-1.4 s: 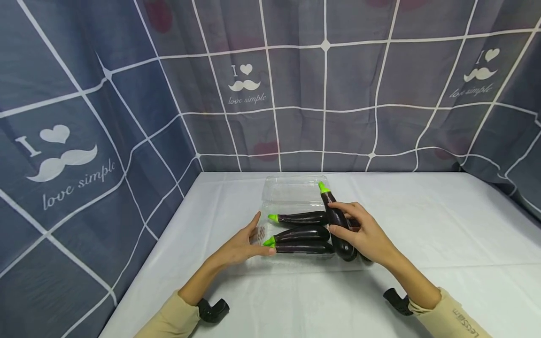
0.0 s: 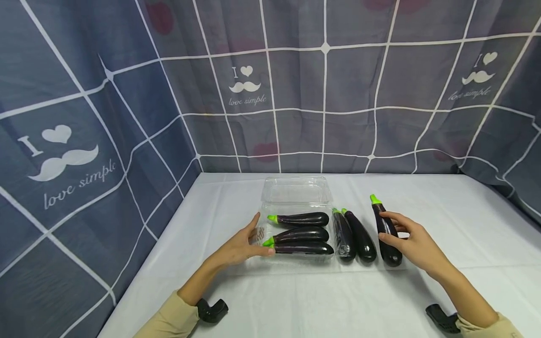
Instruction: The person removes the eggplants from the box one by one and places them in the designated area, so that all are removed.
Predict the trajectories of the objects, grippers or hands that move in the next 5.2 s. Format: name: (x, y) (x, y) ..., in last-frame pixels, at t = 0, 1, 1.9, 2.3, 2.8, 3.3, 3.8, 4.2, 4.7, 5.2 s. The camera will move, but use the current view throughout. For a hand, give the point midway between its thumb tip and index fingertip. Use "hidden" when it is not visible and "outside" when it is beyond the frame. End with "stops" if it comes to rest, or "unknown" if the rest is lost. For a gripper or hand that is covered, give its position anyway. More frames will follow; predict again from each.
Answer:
right hand: (380, 224) (379, 230) (378, 232) (378, 232) (378, 232) (381, 230) (376, 229) (367, 226) (349, 225) (332, 221)

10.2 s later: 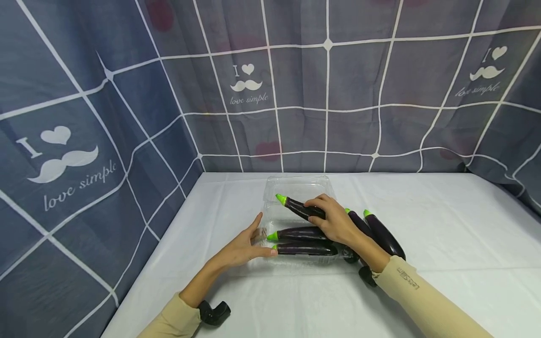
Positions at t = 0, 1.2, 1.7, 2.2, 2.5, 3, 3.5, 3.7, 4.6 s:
dark purple eggplant with green stem: (306, 211) (314, 207) (318, 211) (325, 213) (332, 215) (345, 217) (357, 220) (367, 222) (410, 228)
right hand: (305, 214) (307, 203) (310, 210) (316, 210) (323, 211) (338, 217) (347, 218) (358, 219) (403, 223)

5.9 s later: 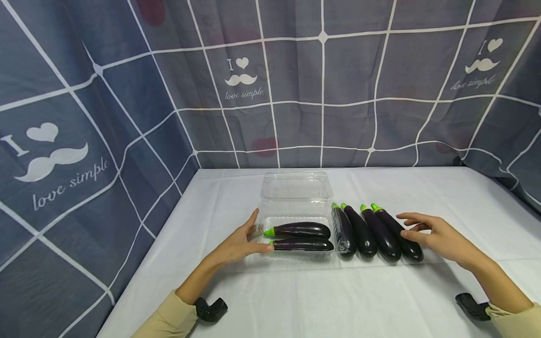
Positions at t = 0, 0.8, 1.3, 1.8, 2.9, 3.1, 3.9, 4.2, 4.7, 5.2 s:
right hand: (401, 225) (399, 228) (396, 227) (397, 227) (388, 218) (374, 219) (332, 225) (321, 227) (303, 225) (292, 223)

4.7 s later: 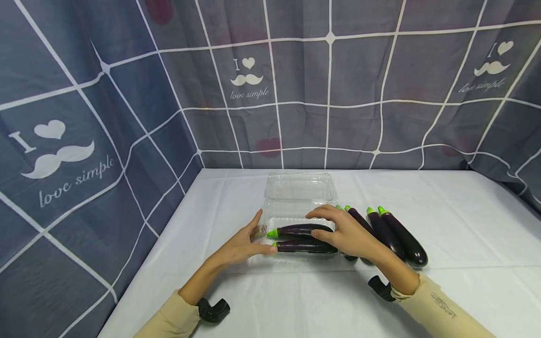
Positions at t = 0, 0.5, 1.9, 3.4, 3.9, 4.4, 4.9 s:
dark purple eggplant with green stem: (302, 231) (302, 231) (301, 230) (311, 205) (311, 204) (316, 202) (333, 207)
right hand: (307, 227) (297, 225) (297, 231) (305, 203) (304, 202) (310, 201) (328, 207)

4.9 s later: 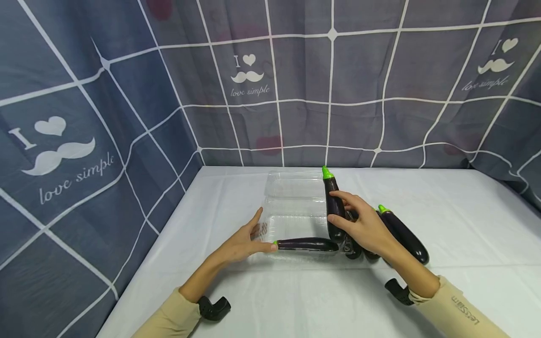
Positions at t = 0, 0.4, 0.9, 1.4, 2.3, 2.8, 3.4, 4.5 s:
dark purple eggplant with green stem: (334, 206) (355, 211) (377, 216) (411, 222) (428, 231) (423, 235) stops
right hand: (328, 206) (349, 209) (372, 212) (410, 215) (426, 226) (427, 231) stops

